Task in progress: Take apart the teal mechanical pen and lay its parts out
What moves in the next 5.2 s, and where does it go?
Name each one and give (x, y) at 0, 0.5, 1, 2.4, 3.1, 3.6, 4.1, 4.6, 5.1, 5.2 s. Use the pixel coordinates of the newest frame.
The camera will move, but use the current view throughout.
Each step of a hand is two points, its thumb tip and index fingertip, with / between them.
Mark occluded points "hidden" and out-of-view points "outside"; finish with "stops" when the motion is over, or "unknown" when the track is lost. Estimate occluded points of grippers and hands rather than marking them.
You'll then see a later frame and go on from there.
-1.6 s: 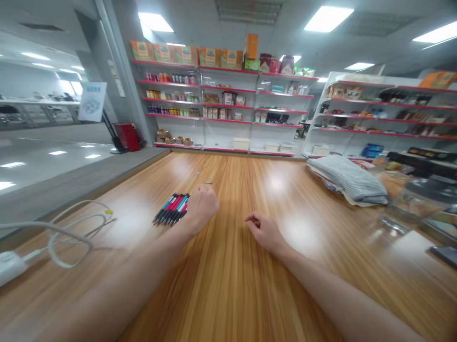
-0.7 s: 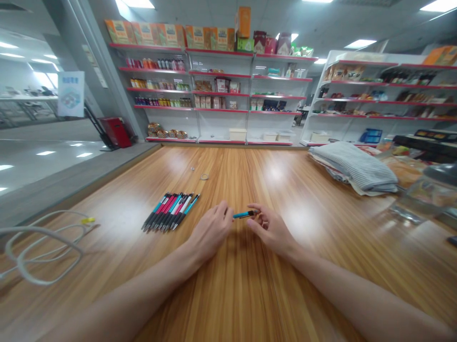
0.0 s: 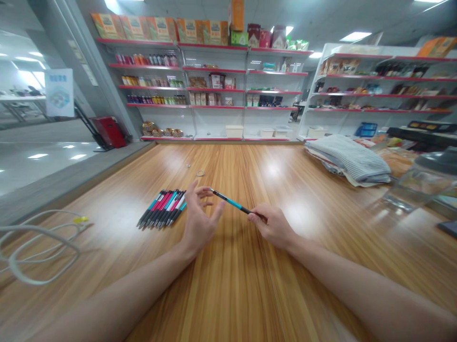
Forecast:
teal pen barrel: (233, 202) (236, 215) (235, 217) (225, 255) (224, 258) (225, 256) (225, 255) (222, 255) stops
black pen grip: (250, 213) (245, 213) (243, 216) (246, 234) (245, 234) (245, 234) (244, 230) (243, 230) (241, 227) (240, 227)
left hand: (224, 202)/(212, 186) (237, 221)/(237, 223) (237, 221)/(242, 217) (248, 230)/(253, 239) (252, 234)/(248, 240) (248, 228)/(253, 240) (246, 225)/(250, 230) (246, 224)/(248, 229) (245, 219)/(245, 226) (244, 218)/(247, 223)
right hand: (251, 216)/(252, 221) (254, 208)/(259, 224) (251, 213)/(257, 228) (250, 227)/(258, 235) (249, 223)/(259, 234) (252, 225)/(255, 229) (252, 223)/(251, 224) (252, 222)/(246, 221) (254, 217)/(249, 219) (255, 214)/(251, 214)

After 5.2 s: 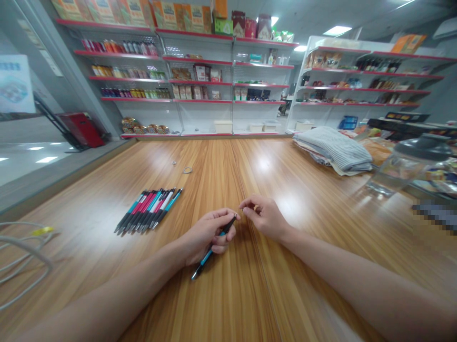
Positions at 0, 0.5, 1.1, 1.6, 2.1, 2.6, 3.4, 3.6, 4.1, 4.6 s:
teal pen barrel: (208, 255) (210, 250) (210, 251) (217, 243) (227, 247) (233, 248) (234, 242) stops
silver pen tip cone: (241, 210) (241, 188) stops
black pen grip: (230, 224) (226, 220) (227, 219) (229, 209) (242, 211) (238, 215) (237, 208) stops
left hand: (234, 215)/(237, 220) (230, 210)/(234, 214) (229, 211)/(234, 216) (231, 215)/(237, 203) (242, 225)/(240, 220) (240, 223)/(235, 217) (238, 221)/(235, 219) (239, 219)/(241, 220) (240, 220)/(244, 224) (239, 220)/(245, 228)
right hand: (246, 210)/(242, 210) (242, 187)/(243, 187) (242, 188)/(244, 187) (255, 186)/(256, 202) (235, 209)/(241, 222) (237, 209)/(238, 222) (239, 214)/(240, 220) stops

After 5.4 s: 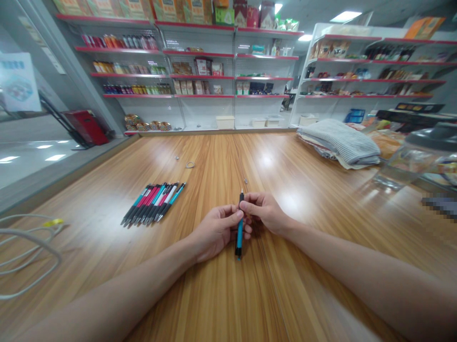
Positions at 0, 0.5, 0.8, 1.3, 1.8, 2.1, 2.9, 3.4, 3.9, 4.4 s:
teal pen barrel: (240, 237) (239, 236) (239, 234) (238, 235) (237, 235) (236, 235) (226, 242) (227, 242) (234, 213) (230, 214)
black pen grip: (242, 199) (242, 200) (243, 200) (243, 200) (243, 200) (244, 199) (247, 192) (253, 188) (248, 189) (250, 195)
white ink refill: hidden hidden hidden hidden hidden hidden (243, 204) (241, 205) (234, 180) (232, 182)
left hand: (244, 213)/(248, 218) (244, 215)/(247, 218) (242, 213)/(249, 220) (242, 214)/(250, 219) (242, 213)/(248, 219) (242, 214)/(247, 218) (242, 210)/(245, 217) (240, 210)/(243, 218) (237, 184)/(238, 190) (234, 186)/(237, 191)
right hand: (241, 205)/(245, 213) (241, 205)/(244, 212) (242, 205)/(242, 211) (243, 204)/(240, 210) (244, 203)/(240, 208) (245, 200)/(239, 204) (247, 193)/(245, 199) (252, 187)/(252, 181) (243, 194)/(249, 189) (249, 204)/(248, 193)

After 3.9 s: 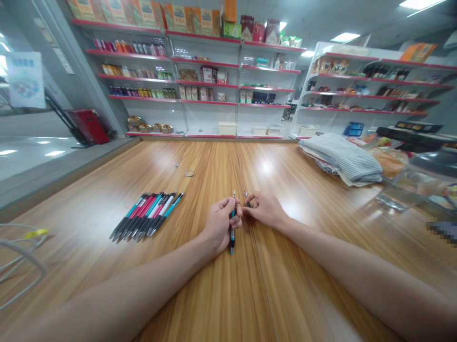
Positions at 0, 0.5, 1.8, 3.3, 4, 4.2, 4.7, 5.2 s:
teal pen barrel: (232, 231) (228, 232) (229, 234) (224, 242) (227, 238) stops
black pen grip: (248, 203) (250, 208) (251, 215) stops
white ink refill: (234, 195) (232, 196) (236, 202) (247, 211) (241, 203) stops
left hand: (237, 200)/(237, 205) (234, 201)/(236, 207) (236, 205)/(241, 207) (246, 218)/(252, 217) (240, 210)/(245, 209) stops
right hand: (242, 209)/(248, 203) (248, 219)/(247, 207) (249, 230)/(247, 211) (258, 200)/(256, 203) (253, 201)/(248, 202) stops

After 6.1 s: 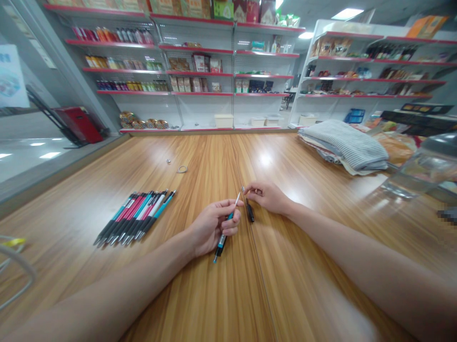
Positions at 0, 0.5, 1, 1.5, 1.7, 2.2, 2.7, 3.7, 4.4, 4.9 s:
white ink refill: (238, 199) (238, 200) (238, 199) (238, 199) (238, 199) (237, 200) (237, 201) (252, 190) (269, 266) (264, 263)
right hand: (249, 196)/(246, 195) (250, 197)/(245, 201) (249, 198)/(244, 202) (255, 205)/(248, 204) (254, 208)/(246, 207) (252, 209)/(244, 210) (250, 200)/(243, 196) (260, 179)/(265, 185) (256, 243)/(268, 245) (259, 250)/(277, 249)

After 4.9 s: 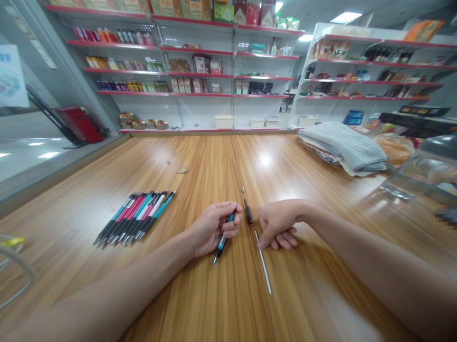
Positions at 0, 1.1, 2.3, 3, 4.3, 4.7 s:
teal pen barrel: (224, 239) (223, 239) (227, 229) (262, 185) (259, 191) (256, 195)
left hand: (238, 206)/(240, 212) (237, 205)/(240, 212) (234, 207)/(239, 196) (238, 207)/(242, 202) (236, 197)/(239, 199) (236, 199)/(240, 199)
right hand: (259, 251)/(277, 250) (256, 252)/(275, 249) (235, 224)/(227, 226) (259, 188)/(253, 187) (253, 191)/(252, 192) (251, 195)/(245, 196)

